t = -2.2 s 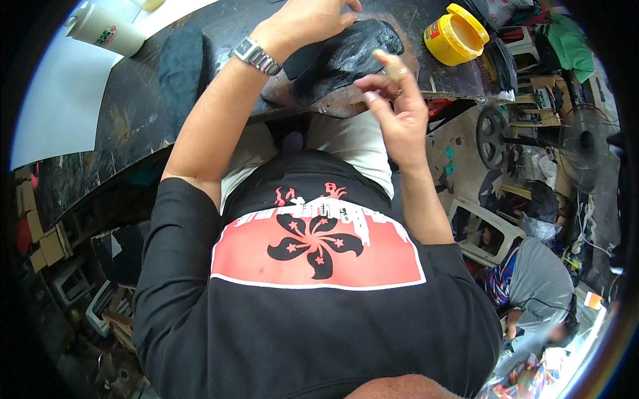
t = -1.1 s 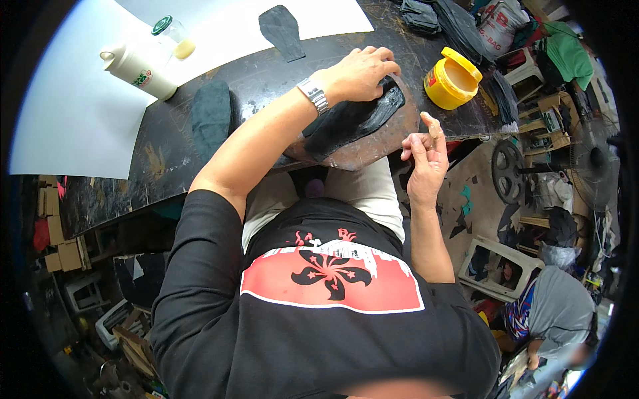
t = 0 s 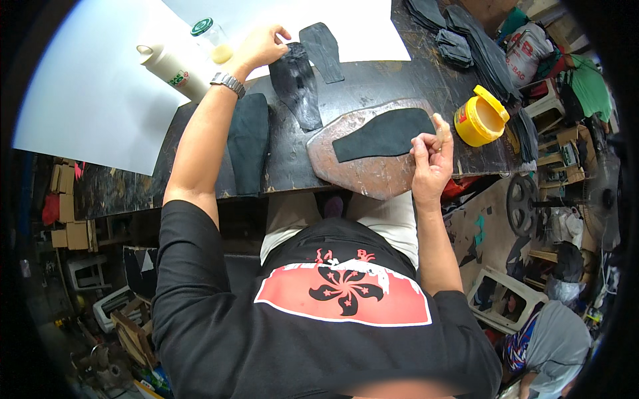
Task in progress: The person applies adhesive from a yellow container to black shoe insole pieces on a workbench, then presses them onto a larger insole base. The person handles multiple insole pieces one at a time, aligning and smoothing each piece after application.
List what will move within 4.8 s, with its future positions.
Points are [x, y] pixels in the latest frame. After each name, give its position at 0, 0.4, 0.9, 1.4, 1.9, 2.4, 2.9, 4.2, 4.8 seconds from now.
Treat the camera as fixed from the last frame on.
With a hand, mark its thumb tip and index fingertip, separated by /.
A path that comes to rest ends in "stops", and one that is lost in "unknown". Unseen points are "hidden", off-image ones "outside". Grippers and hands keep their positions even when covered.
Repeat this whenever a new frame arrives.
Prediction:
black insole piece: [296, 83] [288, 64] [283, 79] stops
left hand: [283, 47]/[287, 39] [275, 35]/[276, 26] [312, 34]/[317, 22] [343, 159]/[345, 145] [345, 159]/[345, 147] [339, 159]/[340, 148] [337, 158]/[338, 147] [326, 141]/[334, 137] [331, 148]/[334, 139]
right hand: [417, 141]/[436, 117] [413, 144]/[429, 120] [438, 140]/[437, 123] [406, 132]/[429, 108] [414, 134]/[416, 115] [404, 133]/[430, 105] unknown

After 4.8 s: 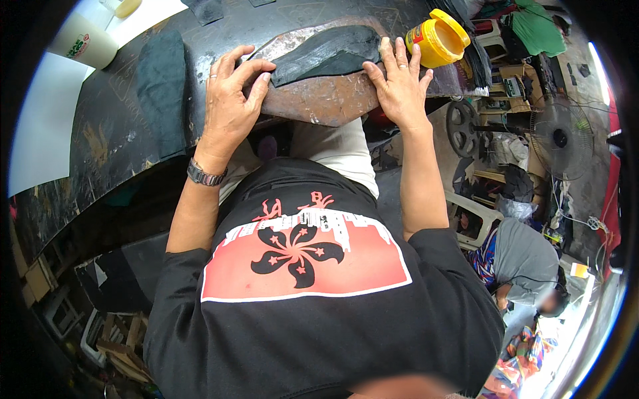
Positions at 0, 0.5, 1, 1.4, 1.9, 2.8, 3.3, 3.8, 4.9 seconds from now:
black insole piece: [327, 53] [327, 53] [327, 53] [327, 53] [327, 53] [327, 53] [344, 53] [350, 49] outside
left hand: [266, 77]/[269, 66] [265, 75]/[269, 65] [264, 72]/[267, 63] [259, 67]/[265, 64] [263, 69]/[265, 64] [294, 55]/[295, 41] [328, 41]/[328, 23] [336, 26]/[343, 6] outside
right hand: [362, 68]/[386, 42] [297, 108]/[317, 69] [318, 91]/[341, 43] [275, 121]/[291, 62] [361, 58]/[382, 35] [336, 76]/[346, 43] [402, 53]/[387, 47] [365, 69]/[379, 33] [392, 50]/[415, 28]

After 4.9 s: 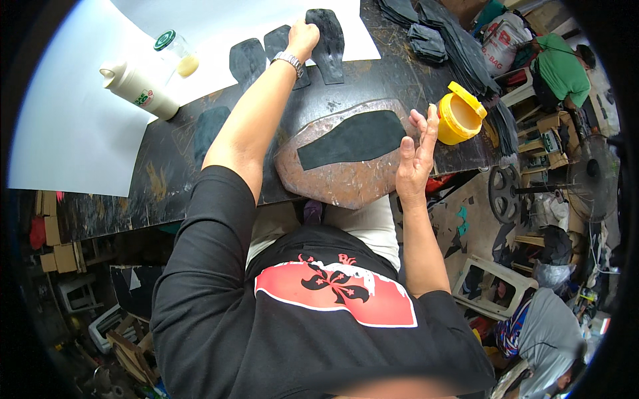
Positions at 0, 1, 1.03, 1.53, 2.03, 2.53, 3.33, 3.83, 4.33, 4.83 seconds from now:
black insole piece: [327, 44] [325, 64] stops
left hand: [311, 26]/[308, 21] [310, 31]/[310, 8] [311, 30]/[309, 7] [329, 123]/[330, 101] [316, 172]/[321, 149] [318, 166]/[318, 153] [292, 155]/[290, 142] [273, 145]/[289, 137] [300, 152]/[305, 150] [306, 156]/[303, 150]
right hand: [405, 136]/[430, 108] [401, 144]/[419, 115] [403, 144]/[420, 115] [452, 135]/[458, 125] [475, 112]/[483, 124] [382, 142]/[400, 112] [347, 162]/[347, 122] [314, 192]/[303, 151] [397, 147]/[394, 119] [365, 170]/[400, 133]

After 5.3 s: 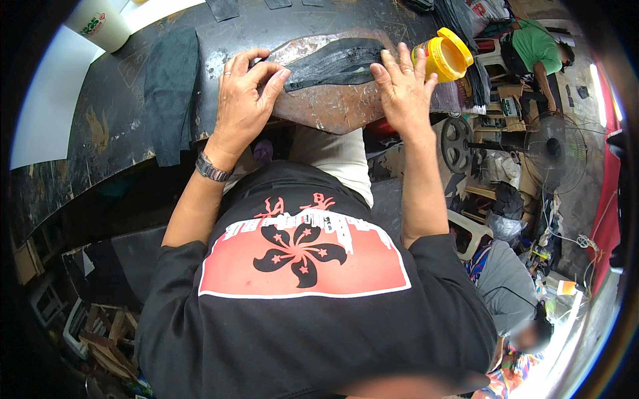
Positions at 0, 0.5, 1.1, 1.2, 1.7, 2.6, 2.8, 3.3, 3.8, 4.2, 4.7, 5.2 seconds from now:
black insole piece: [334, 63] [334, 63] [348, 63] [356, 61] [356, 61] [336, 75] [335, 74] outside outside outside stops
left hand: [286, 76]/[278, 71] [270, 68]/[274, 63] [267, 67]/[272, 64] [269, 69]/[273, 64] [290, 61]/[291, 52] [370, 55]/[375, 47] [372, 52]/[373, 48] outside outside outside [148, 94]/[145, 77] [174, 87]/[143, 85]
right hand: [368, 68]/[386, 51] [305, 109]/[335, 55] [395, 58]/[366, 54] [418, 55]/[393, 52] [368, 69]/[380, 48] [421, 81]/[415, 64] [420, 77]/[427, 62] [432, 90]/[433, 69] [445, 110]/[427, 73] [414, 81]/[428, 67] [407, 69]/[424, 55] [407, 62]/[423, 50]

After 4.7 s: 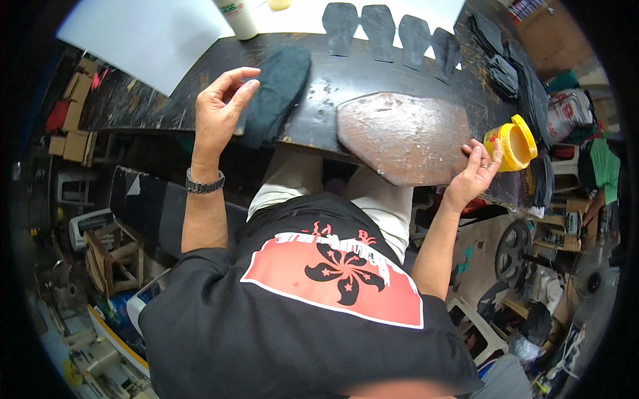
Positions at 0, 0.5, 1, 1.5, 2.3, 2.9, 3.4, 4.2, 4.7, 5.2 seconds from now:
stack of black insole pieces: [276, 92] [283, 87] [291, 80] [385, 108] [400, 133] [417, 129] stops
left hand: [259, 84]/[261, 72] [280, 92]/[257, 78] [286, 94]/[274, 71] [350, 116]/[370, 91] [360, 136]/[377, 108] [380, 151]/[397, 109] [373, 154]/[385, 120] [368, 145]/[378, 133] stops
right hand: [477, 149]/[495, 139] [478, 143]/[495, 135] [438, 126]/[481, 99] [408, 122]/[460, 71] [435, 153]/[476, 106] [458, 131]/[480, 92] [508, 144]/[511, 144] [499, 153]/[496, 179] [441, 124]/[464, 110] [426, 128]/[437, 101]

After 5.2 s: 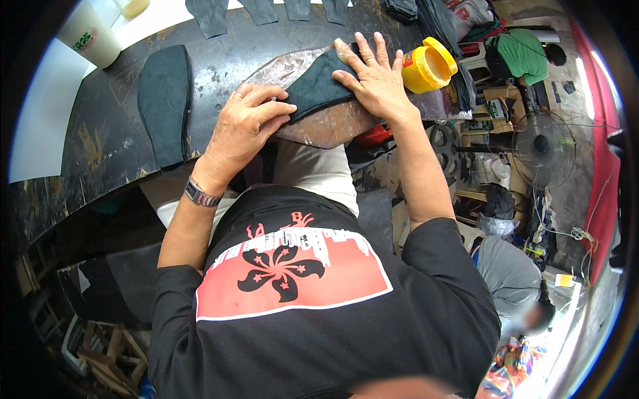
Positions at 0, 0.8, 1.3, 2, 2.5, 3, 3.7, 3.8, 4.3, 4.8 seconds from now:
left hand: [283, 118]/[290, 105] [284, 117]/[286, 102] [267, 75]/[291, 76] [300, 75]/[310, 64] [297, 75]/[312, 62] [302, 67]/[312, 59] [321, 70]/[306, 62] [323, 69]/[309, 59] [334, 57]/[352, 35] [338, 61]/[357, 45]
right hand: [333, 76]/[337, 45] [297, 132]/[289, 86] [289, 141]/[277, 102] [371, 73]/[372, 53] [334, 100]/[368, 69] [339, 104]/[346, 66] [421, 87]/[383, 84] [415, 88]/[390, 81] [366, 81]/[371, 64] [414, 82]/[409, 67]

